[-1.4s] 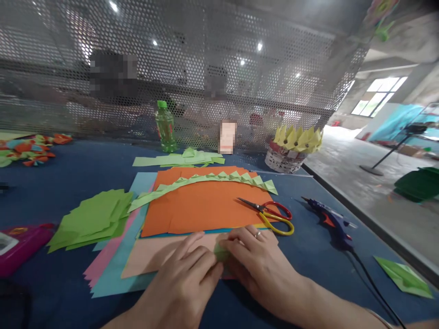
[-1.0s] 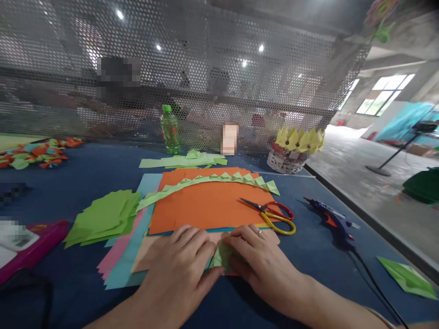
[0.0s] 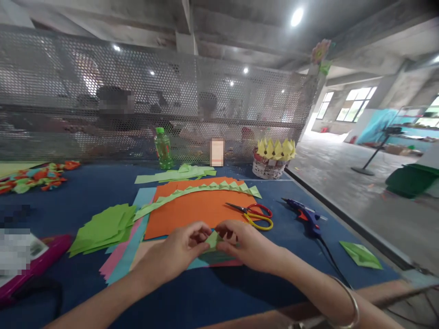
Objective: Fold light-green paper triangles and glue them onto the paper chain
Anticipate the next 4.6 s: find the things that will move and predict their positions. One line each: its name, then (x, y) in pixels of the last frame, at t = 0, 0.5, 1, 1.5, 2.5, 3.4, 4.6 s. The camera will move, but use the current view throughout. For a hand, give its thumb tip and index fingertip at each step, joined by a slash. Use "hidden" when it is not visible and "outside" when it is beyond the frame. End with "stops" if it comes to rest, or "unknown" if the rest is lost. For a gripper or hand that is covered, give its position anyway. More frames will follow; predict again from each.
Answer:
dark blue hot glue gun: (305, 214) (305, 212) (306, 211) (303, 212) (291, 217) stops
left hand: (210, 245)/(211, 241) (237, 191)/(235, 185) (256, 189)/(254, 186) (254, 190)/(251, 187) (115, 247)/(120, 250) (107, 226)/(98, 235) (206, 292)/(223, 295)
right hand: (220, 244)/(219, 238) (309, 217)/(317, 228) (304, 217)/(315, 229) (312, 221)/(315, 227) (246, 243)/(243, 235) (244, 245)/(239, 243) unknown

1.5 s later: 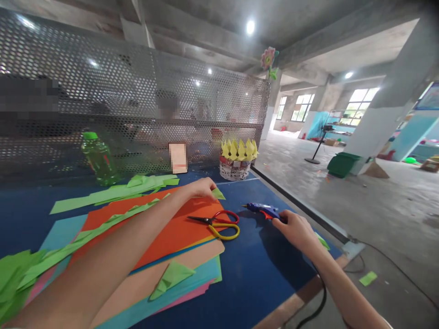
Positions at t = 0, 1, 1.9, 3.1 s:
dark blue hot glue gun: (266, 212) (251, 225) stops
left hand: (220, 195)/(218, 192) outside outside outside
right hand: (275, 218)/(278, 224) (208, 264)/(206, 253) (205, 268)/(200, 265) unknown

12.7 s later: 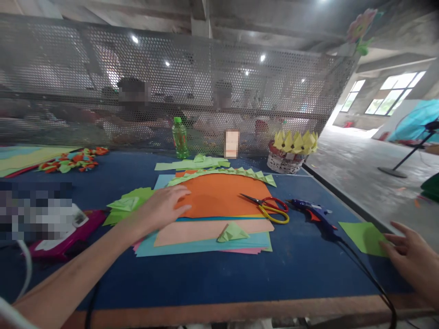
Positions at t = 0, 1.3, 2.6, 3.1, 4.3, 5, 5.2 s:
red and yellow handled scissors: (266, 206) (263, 204) (292, 237) (283, 237) (264, 215) stops
left hand: (189, 203)/(190, 194) (191, 211)/(196, 203) (194, 208)/(197, 209) (199, 207)/(205, 207) (188, 179)/(186, 173) (231, 234)/(226, 228) (230, 236)/(228, 231)

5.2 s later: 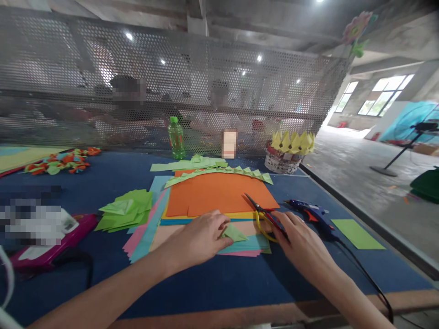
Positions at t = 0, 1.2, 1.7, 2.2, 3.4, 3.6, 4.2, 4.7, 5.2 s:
small folded light-green paper triangle: (233, 234) (221, 219) (256, 223) (257, 243) stops
light-green paper triangle chain: (219, 171) (219, 171) (219, 171) (214, 171) (234, 190) (237, 190) (204, 193) stops
left hand: (229, 239)/(226, 234) (220, 228)/(221, 224) (256, 226)/(253, 218) (240, 171)/(238, 166) (236, 194)/(235, 191) (232, 192)/(234, 190) (276, 237)/(281, 229) (274, 230)/(269, 227) (276, 221)/(278, 223)
right hand: (278, 225)/(272, 219) (280, 231)/(273, 229) (264, 233)/(266, 241) (272, 254)/(265, 250) (287, 237)/(293, 234) (285, 232)/(286, 225) (283, 240)/(283, 247) (317, 213)/(327, 226) (322, 223)/(330, 230)

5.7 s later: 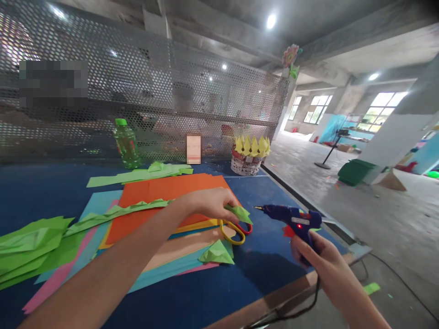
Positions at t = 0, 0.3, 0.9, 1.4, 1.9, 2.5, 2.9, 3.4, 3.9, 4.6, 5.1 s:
light-green paper triangle chain: (156, 204) (162, 197) (164, 198) (165, 197) (166, 195) (167, 193) (165, 192) (164, 193) (164, 193) (162, 190) (160, 190)
dark blue hot glue gun: (294, 219) (300, 230) (290, 233) (291, 232) (289, 235) (287, 235) (290, 237) (291, 238) (287, 238) (277, 232) (287, 236)
left hand: (237, 225)/(240, 224) (236, 222)/(235, 224) (238, 226)/(233, 226) (240, 221)/(240, 224) (235, 215)/(239, 221) (235, 213)/(238, 221) (234, 210)/(235, 218) (231, 209)/(233, 217) (231, 211)/(233, 219) (234, 212)/(233, 219) (231, 207)/(231, 214)
right hand: (293, 235)/(290, 242) (290, 243)/(290, 249) (283, 246)/(283, 249) (282, 245)/(285, 253) (282, 245)/(290, 260) (285, 247)/(287, 245) (288, 247)/(290, 246) (289, 248)/(291, 248) (284, 247)/(286, 246) (280, 242)/(282, 239) (290, 247)/(292, 243)

